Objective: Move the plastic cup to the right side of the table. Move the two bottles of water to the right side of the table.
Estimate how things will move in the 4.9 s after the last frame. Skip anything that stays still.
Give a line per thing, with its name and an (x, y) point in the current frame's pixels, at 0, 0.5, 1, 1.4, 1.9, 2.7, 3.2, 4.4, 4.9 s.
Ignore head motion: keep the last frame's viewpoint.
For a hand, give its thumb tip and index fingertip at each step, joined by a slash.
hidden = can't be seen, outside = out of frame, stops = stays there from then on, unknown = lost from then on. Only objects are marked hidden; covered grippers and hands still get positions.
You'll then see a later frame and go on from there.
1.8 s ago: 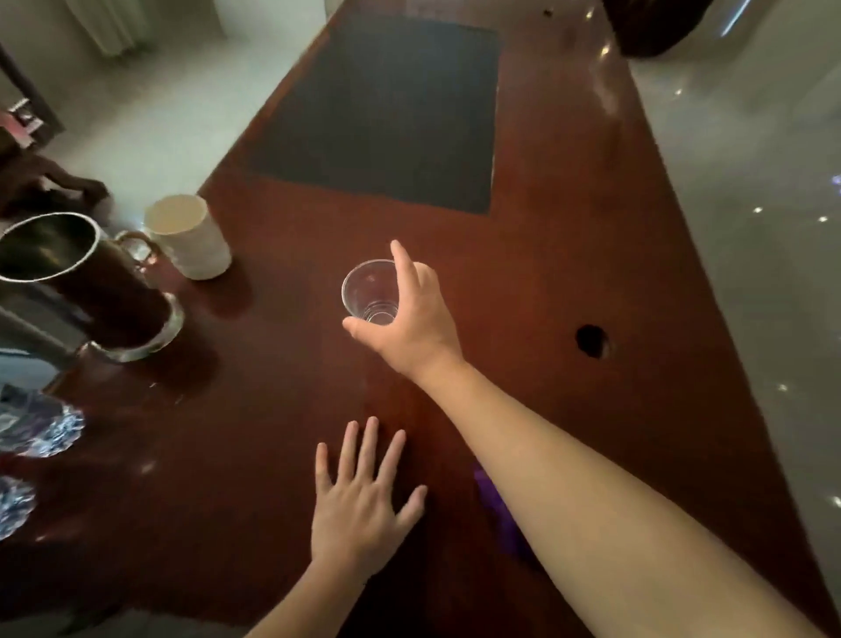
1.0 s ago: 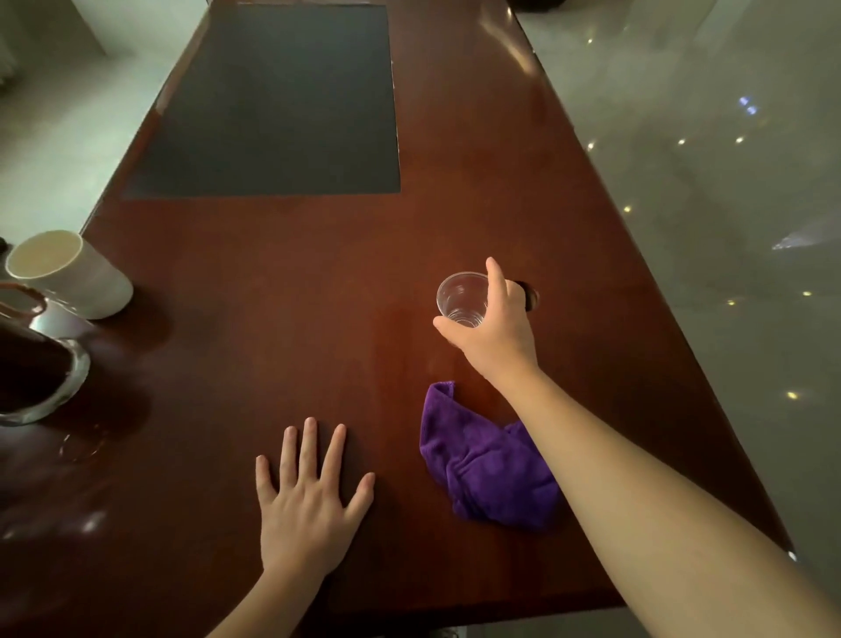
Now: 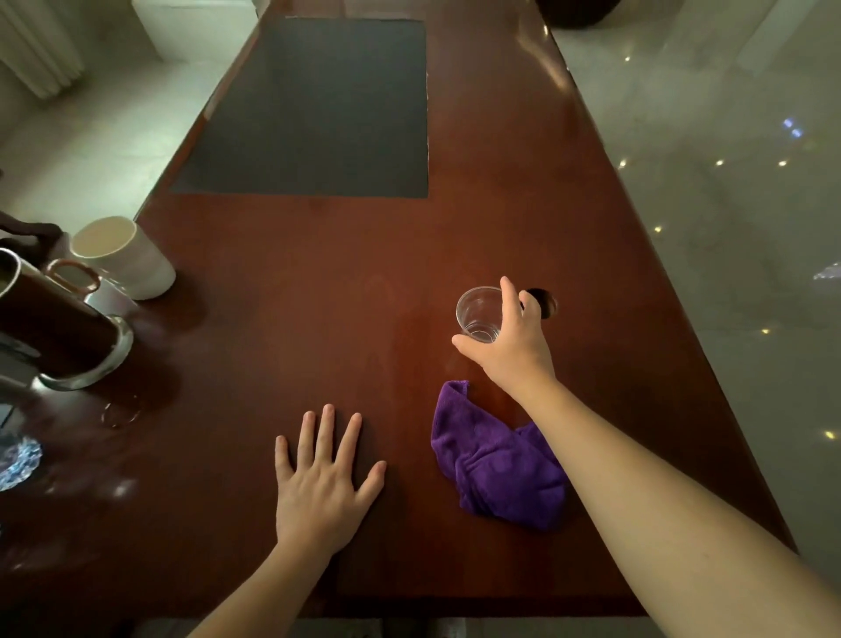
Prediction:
water bottle with blue cap: outside outside outside outside outside outside outside (228, 231) (360, 190)
water bottle with blue cap: (16, 455) (16, 455) (16, 455) (16, 455) (16, 455) outside (19, 390) (350, 226) (466, 209)
left hand: (379, 461)/(352, 417) (353, 388)/(321, 342) (176, 374)/(127, 328) outside outside outside outside (254, 223)/(196, 196) (388, 181)/(341, 147)
right hand: (455, 332)/(506, 277) (436, 305)/(465, 252) (326, 323)/(348, 260) (55, 411)/(95, 329) outside outside outside (282, 212)/(323, 175) (428, 180)/(470, 152)

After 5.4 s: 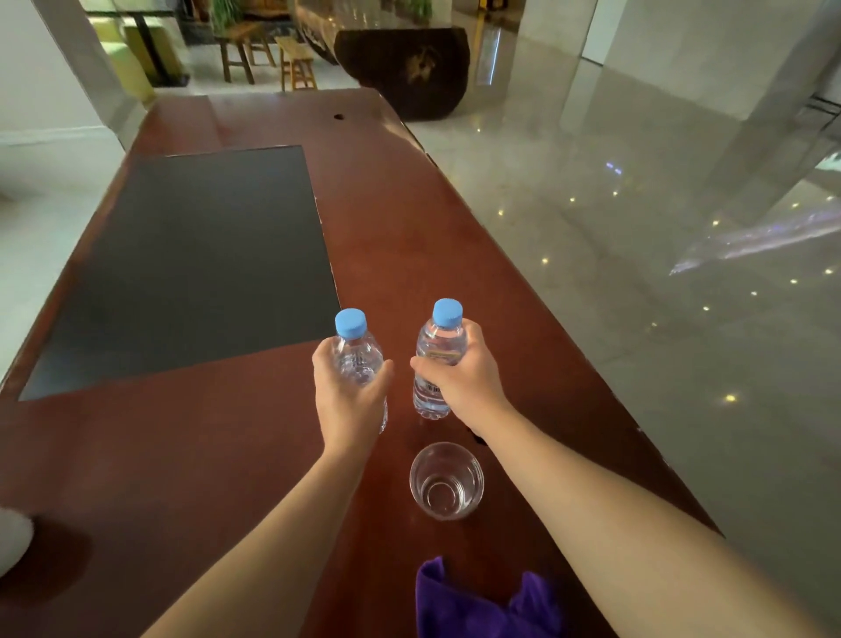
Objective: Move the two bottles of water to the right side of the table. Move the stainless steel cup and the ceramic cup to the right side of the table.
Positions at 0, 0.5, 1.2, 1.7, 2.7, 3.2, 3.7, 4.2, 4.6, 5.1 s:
water bottle with blue cap: (357, 364) (375, 363) (377, 375) (389, 381) stops
cream ceramic cup: (12, 539) (12, 539) (12, 539) (12, 539) (12, 539) (12, 539) outside outside (9, 479) (190, 415)
left hand: (390, 363)/(349, 340) (405, 365)/(364, 339) (410, 390)/(346, 347) (349, 413)/(306, 387) outside outside outside outside outside (78, 542)/outside
right hand: (411, 359)/(441, 325) (422, 363)/(447, 332) (420, 371)/(458, 328) (429, 393)/(441, 364) outside outside outside outside outside/(10, 450) (149, 472)/(194, 391)

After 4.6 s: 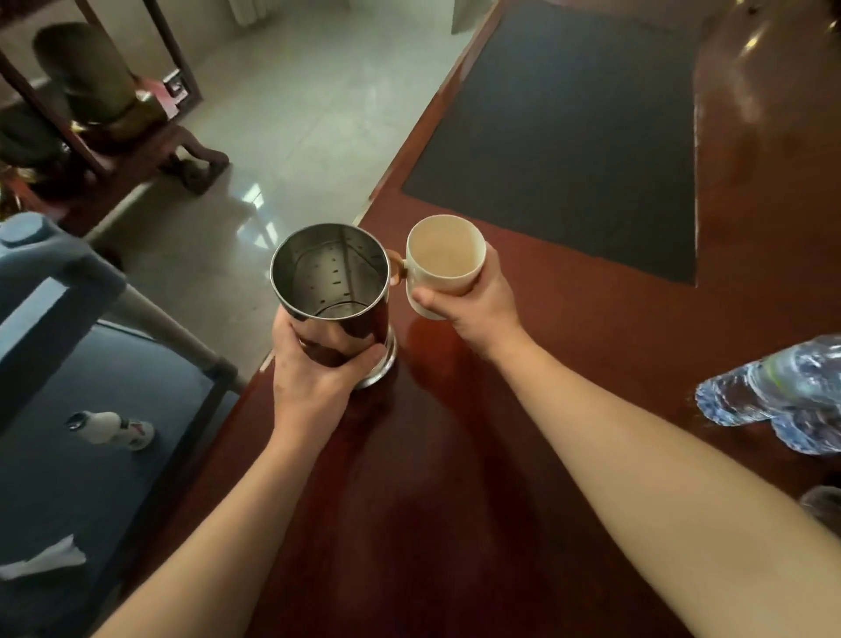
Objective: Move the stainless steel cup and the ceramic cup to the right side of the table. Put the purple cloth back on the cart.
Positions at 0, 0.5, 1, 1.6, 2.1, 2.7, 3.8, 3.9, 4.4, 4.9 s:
stainless steel cup: (335, 300) (487, 289) (601, 298) (585, 291) (569, 302) (571, 307) (581, 328) stops
cream ceramic cup: (444, 263) (634, 301) (764, 357) (713, 362) (688, 360) (681, 361) (678, 374) stops
left hand: (381, 347)/(309, 305) (545, 362)/(486, 293) (656, 383)/(613, 306) (625, 355)/(587, 293) (604, 360)/(561, 303) (600, 367)/(565, 312) (595, 411)/(552, 351) (620, 442)/(577, 379) outside/(784, 580) outside/(739, 622)
right hand: (414, 295)/(460, 241) (592, 334)/(664, 282) (717, 374)/(795, 338) (665, 367)/(737, 353) (641, 367)/(710, 351) (634, 372)/(702, 354) (735, 448)/(757, 417) (760, 484)/(774, 437) outside outside

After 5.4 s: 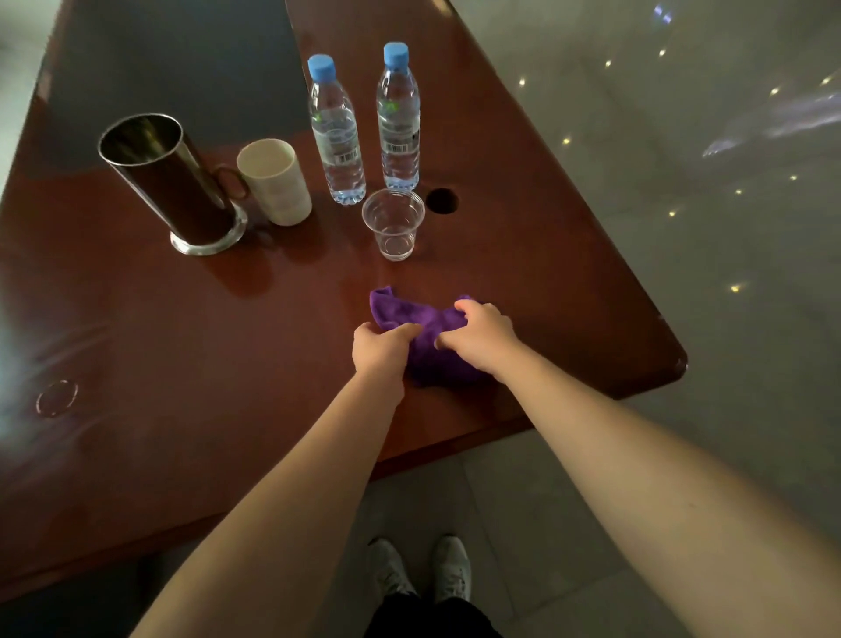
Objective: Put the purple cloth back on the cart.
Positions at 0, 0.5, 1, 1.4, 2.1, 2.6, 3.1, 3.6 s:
purple cloth: (431, 339) (446, 341) (453, 323) (392, 320) outside outside outside outside
left hand: (419, 328)/(375, 328) (402, 298)/(414, 302) (432, 330)/(428, 275) (364, 336)/(355, 274) outside outside outside outside
right hand: (435, 334)/(458, 301) (463, 331)/(458, 329) (466, 306)/(460, 303) (399, 301)/(391, 300) outside outside outside outside

